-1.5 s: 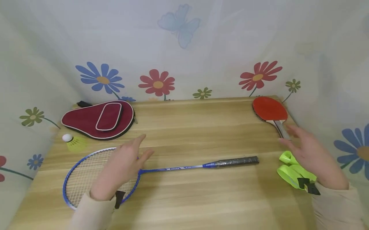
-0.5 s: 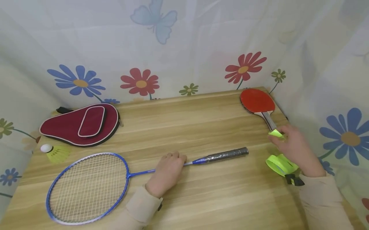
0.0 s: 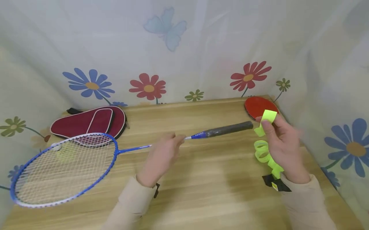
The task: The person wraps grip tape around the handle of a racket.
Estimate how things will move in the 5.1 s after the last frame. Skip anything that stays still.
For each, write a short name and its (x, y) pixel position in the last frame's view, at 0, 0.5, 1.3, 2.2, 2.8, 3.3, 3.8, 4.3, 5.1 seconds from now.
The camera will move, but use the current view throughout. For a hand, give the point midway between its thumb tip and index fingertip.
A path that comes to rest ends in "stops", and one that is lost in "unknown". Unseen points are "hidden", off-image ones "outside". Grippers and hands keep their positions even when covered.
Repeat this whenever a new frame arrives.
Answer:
blue badminton racket: (141, 148) (117, 129) (118, 129) (124, 129) (115, 133) (108, 128) (115, 119) (118, 115) (115, 125)
neon yellow grip tape: (264, 148) (246, 160) (224, 148) (232, 143) (226, 141) (223, 141) (223, 134) stops
left hand: (180, 140) (164, 114) (162, 117) (179, 111) (172, 111) (172, 110) (176, 112) (176, 107) (171, 107)
right hand: (252, 121) (181, 125) (173, 109) (189, 114) (181, 110) (181, 111) (182, 115) (182, 117) (183, 114)

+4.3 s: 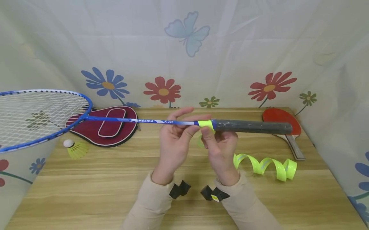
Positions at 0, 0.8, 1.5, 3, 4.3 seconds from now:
blue badminton racket: (133, 120) (128, 131) (127, 129) (130, 130) (131, 127)

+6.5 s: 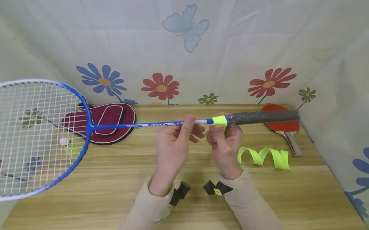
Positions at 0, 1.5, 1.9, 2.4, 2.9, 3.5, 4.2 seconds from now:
blue badminton racket: (137, 125) hidden (117, 145) (120, 142) (124, 140) (129, 140) (133, 135)
neon yellow grip tape: (251, 152) (253, 154) (246, 157) (237, 165) (237, 164) (239, 159) (245, 156)
right hand: (210, 122) (201, 128) (195, 129) (194, 130) (190, 127) (193, 127) (196, 131)

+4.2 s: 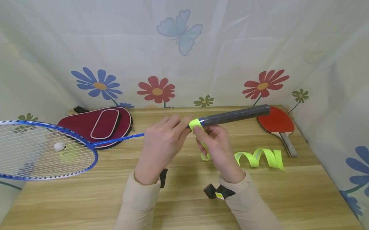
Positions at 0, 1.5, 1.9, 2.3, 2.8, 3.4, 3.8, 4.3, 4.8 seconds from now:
blue badminton racket: (128, 137) (124, 142) (123, 141) (128, 145) (123, 142) (126, 146) (134, 139) (143, 117) (119, 123)
neon yellow grip tape: (240, 156) (237, 153) (238, 151) (238, 149) (244, 152) (239, 148) (212, 130) (220, 127) (211, 127)
left hand: (188, 123) (188, 126) (184, 129) (189, 132) (187, 127) (188, 137) (192, 134) (190, 117) (182, 114)
right hand: (191, 132) (191, 130) (191, 129) (192, 127) (192, 127) (194, 132) (203, 129) (213, 127) (207, 127)

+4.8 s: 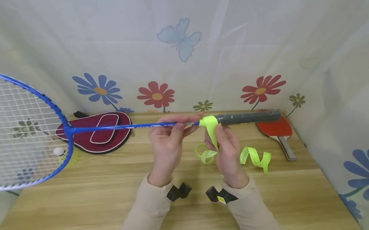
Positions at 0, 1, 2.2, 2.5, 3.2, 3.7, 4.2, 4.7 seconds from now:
blue badminton racket: (121, 127) (122, 126) (125, 121) (129, 117) (117, 135) (111, 136) (114, 128) (118, 125)
neon yellow grip tape: (211, 131) (211, 127) (210, 130) (214, 128) (206, 128) (198, 124) (202, 125) (206, 128)
left hand: (183, 119) (188, 119) (185, 123) (196, 120) (189, 123) (180, 121) (185, 123) (188, 123)
right hand: (207, 131) (204, 130) (206, 130) (213, 130) (203, 131) (197, 135) (197, 126) (200, 128)

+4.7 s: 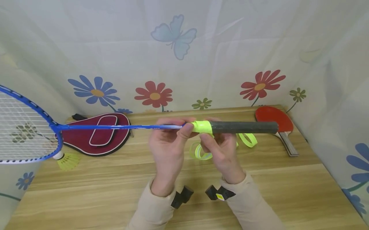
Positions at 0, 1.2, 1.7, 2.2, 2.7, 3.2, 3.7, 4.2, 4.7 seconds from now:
blue badminton racket: (112, 127) (116, 126) (116, 125) (109, 129) (107, 129) (105, 134) (104, 131) (106, 123) (96, 131)
neon yellow grip tape: (203, 127) (206, 128) (207, 125) (197, 121) (197, 121) (195, 123) (197, 125) (203, 126) (196, 123)
left hand: (185, 123) (185, 123) (188, 120) (175, 118) (175, 118) (173, 118) (177, 123) (184, 120) (174, 118)
right hand: (197, 127) (200, 126) (203, 128) (196, 130) (194, 132) (194, 136) (193, 125) (200, 131) (198, 135)

